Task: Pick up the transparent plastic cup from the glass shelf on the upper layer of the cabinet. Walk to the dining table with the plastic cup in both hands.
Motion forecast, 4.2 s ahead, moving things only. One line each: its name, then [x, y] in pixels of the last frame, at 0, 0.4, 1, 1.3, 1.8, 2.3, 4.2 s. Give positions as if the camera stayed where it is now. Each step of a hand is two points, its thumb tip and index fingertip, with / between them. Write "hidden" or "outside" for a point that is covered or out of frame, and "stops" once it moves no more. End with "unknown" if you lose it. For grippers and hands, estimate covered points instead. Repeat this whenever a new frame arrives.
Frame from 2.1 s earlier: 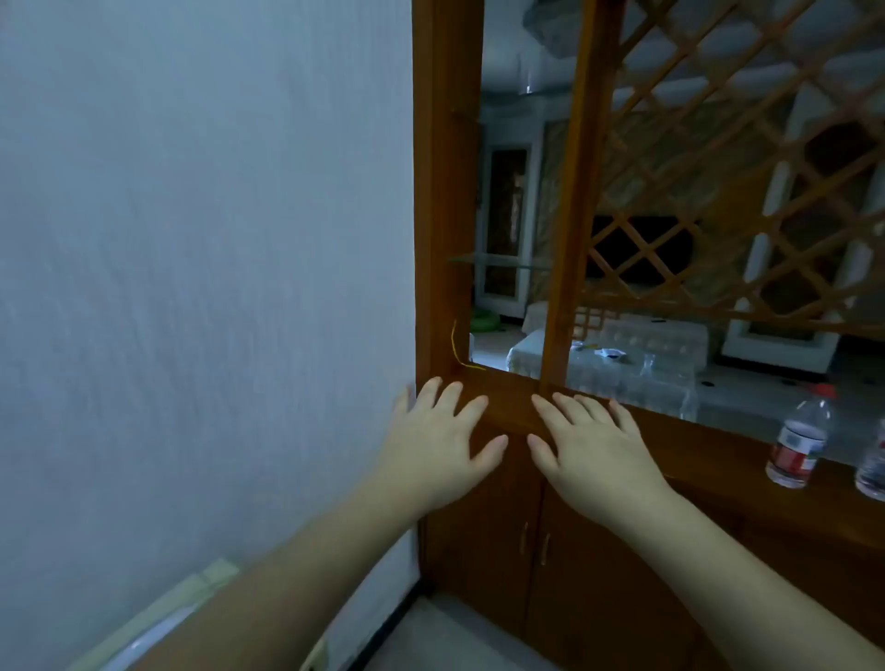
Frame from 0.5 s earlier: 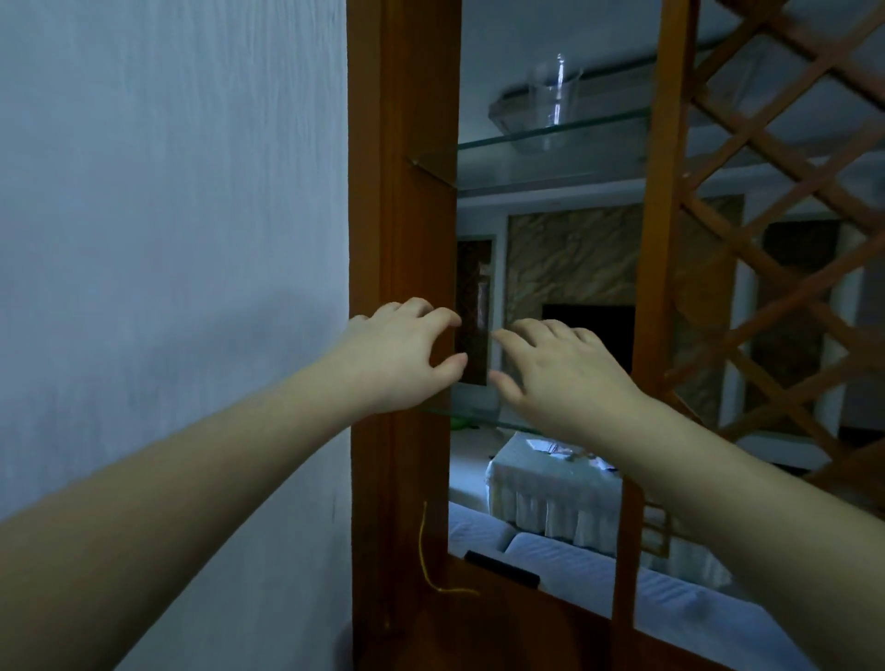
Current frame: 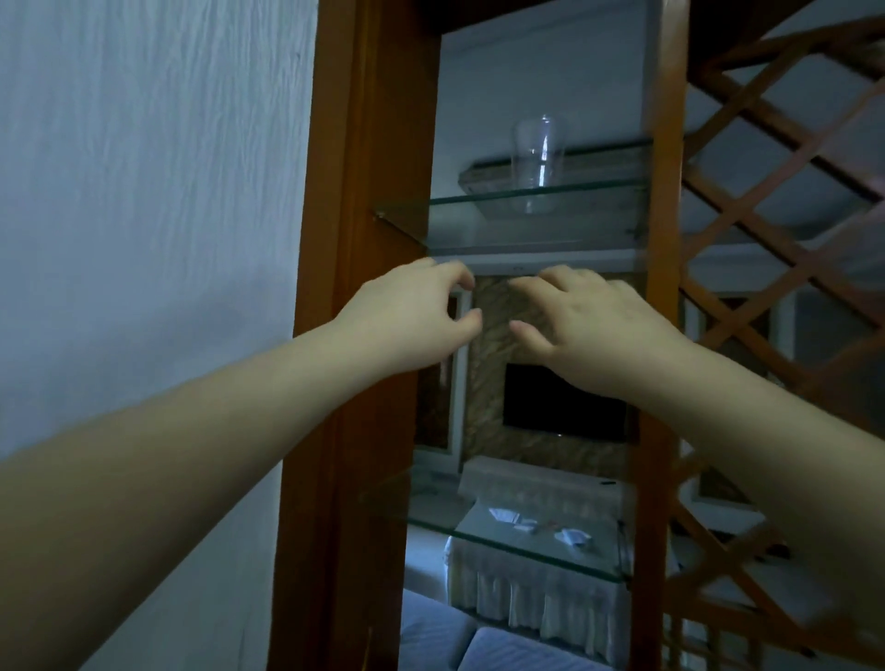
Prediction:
transparent plastic cup: [538, 155] [538, 155] [538, 155] [538, 155] [538, 156] [495, 126] outside
left hand: [486, 307]/[478, 272] [536, 205]/[522, 157] [533, 185]/[497, 135] [533, 205]/[492, 144] [529, 190]/[485, 146] [516, 157]/[487, 155] outside
right hand: [507, 319]/[510, 268] [538, 182]/[535, 149] [534, 135]/[558, 79] [520, 137]/[592, 85] [503, 128]/[551, 137] [473, 101]/[502, 106] unknown

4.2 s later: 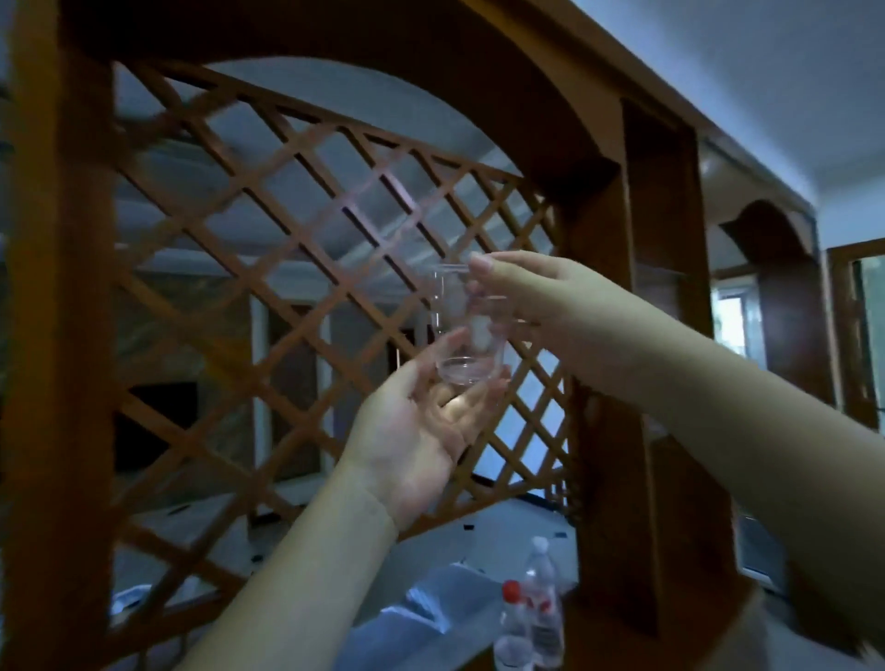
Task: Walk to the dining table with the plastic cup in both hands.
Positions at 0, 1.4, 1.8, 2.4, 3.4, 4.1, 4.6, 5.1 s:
transparent plastic cup: [470, 324] outside outside outside outside outside outside outside
left hand: [464, 351]/[477, 349] [861, 629]/outside outside outside outside outside outside outside
right hand: [467, 267]/[462, 269] outside outside outside outside outside outside outside

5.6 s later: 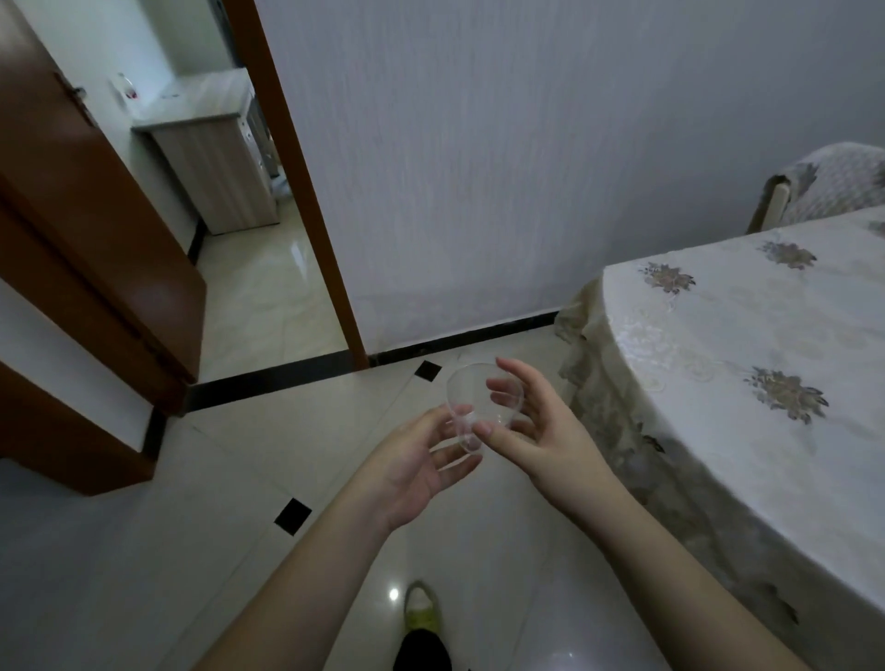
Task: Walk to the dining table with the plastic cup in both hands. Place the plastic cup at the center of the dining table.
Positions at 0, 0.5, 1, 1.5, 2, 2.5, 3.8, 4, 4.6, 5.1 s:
transparent plastic cup: [481, 404] [405, 274] [451, 216] [503, 166] [517, 138] [556, 122] [718, 149] [731, 154] [742, 209] [734, 244]
left hand: [464, 410]/[473, 409] [398, 280]/[405, 287] [444, 222]/[451, 229] [494, 169]/[501, 174] [506, 149]/[513, 154] [547, 130]/[554, 136] [715, 153]/[718, 158] [730, 161]/[732, 168] [748, 216]/[745, 228] [740, 255]/[737, 262]
right hand: [477, 427]/[497, 359] [391, 275]/[413, 243] [443, 214]/[460, 192] [499, 166]/[513, 149] [510, 125]/[526, 118] [545, 110]/[567, 107] [706, 141]/[738, 140] [720, 143]/[752, 141] [735, 191]/[764, 197] [736, 218]/[755, 240]

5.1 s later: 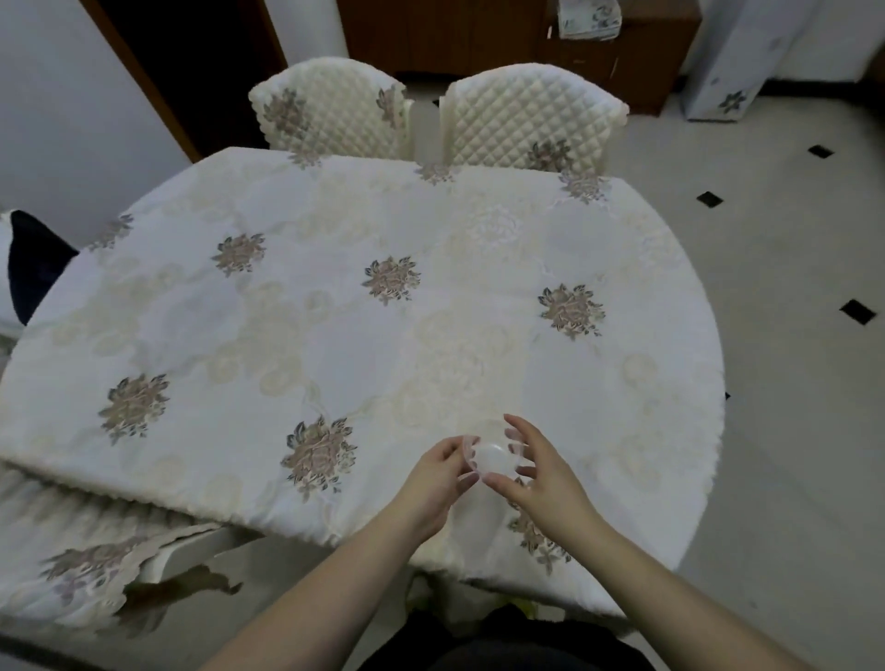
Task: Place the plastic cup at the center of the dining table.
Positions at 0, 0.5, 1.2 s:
transparent plastic cup: [494, 452] [472, 453] [473, 465]
left hand: [474, 445]/[482, 442] [455, 442]/[463, 442] [443, 446]/[457, 448]
right hand: [482, 473]/[501, 414] [456, 468]/[486, 420] [459, 486]/[495, 437]

